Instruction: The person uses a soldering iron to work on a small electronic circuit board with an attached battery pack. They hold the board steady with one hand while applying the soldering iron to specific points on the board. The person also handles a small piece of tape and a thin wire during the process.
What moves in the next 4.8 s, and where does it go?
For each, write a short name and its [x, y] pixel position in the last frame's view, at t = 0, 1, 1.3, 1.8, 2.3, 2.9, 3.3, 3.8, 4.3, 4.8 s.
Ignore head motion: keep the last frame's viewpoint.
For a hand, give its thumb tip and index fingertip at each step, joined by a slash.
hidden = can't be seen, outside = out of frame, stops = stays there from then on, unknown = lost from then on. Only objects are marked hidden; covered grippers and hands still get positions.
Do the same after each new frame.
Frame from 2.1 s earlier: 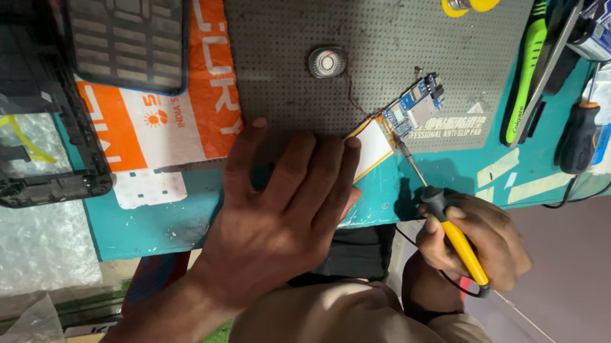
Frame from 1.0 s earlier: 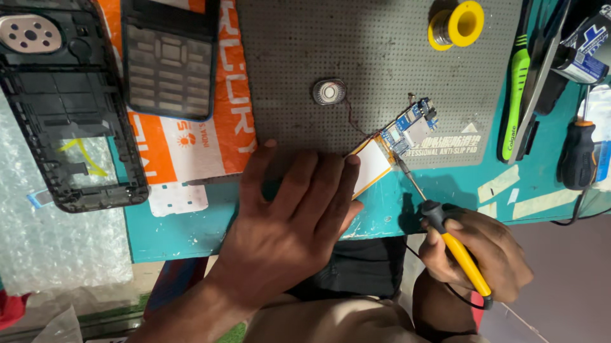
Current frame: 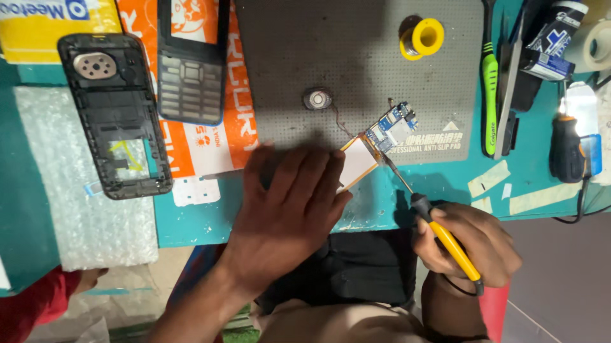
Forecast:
right hand: [427, 209]/[441, 211] [422, 213]/[433, 215] [421, 211]/[433, 212] [419, 212]/[429, 213] [416, 212]/[429, 213] [418, 214]/[433, 215] [420, 214]/[435, 216] [424, 218]/[439, 222] [420, 218]/[434, 223] [419, 220]/[428, 222]

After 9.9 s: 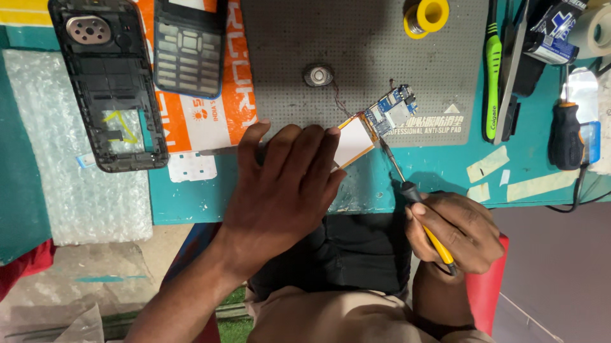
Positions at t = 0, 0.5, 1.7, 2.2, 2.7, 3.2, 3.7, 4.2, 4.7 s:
yellow and black soldering iron: [413, 198] [415, 199] [411, 195] [408, 192] [407, 189] stops
right hand: [413, 206]/[418, 205] [413, 206]/[421, 206] [410, 202]/[416, 201] [407, 200]/[415, 197] [406, 196]/[412, 195] [407, 198]/[410, 197] [406, 201]/[406, 199] [404, 204]/[406, 201] [399, 204]/[404, 200]

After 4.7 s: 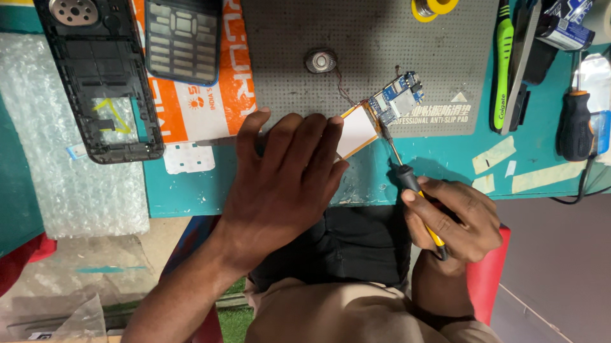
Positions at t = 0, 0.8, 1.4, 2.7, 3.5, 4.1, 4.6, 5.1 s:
yellow and black soldering iron: [410, 183] [412, 186] [481, 206] [432, 196] [429, 194] stops
right hand: [404, 197]/[410, 194] [411, 198]/[414, 198] [459, 238]/[484, 220] [433, 197]/[445, 195] [428, 197]/[444, 194] stops

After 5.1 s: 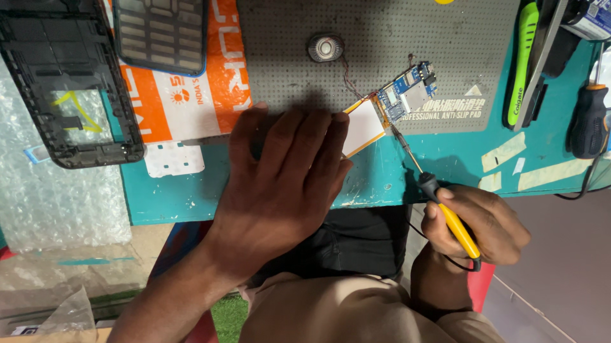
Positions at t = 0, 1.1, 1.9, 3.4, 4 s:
right hand: [433, 195]/[448, 191] [427, 192]/[438, 193] [425, 194]/[432, 195] stops

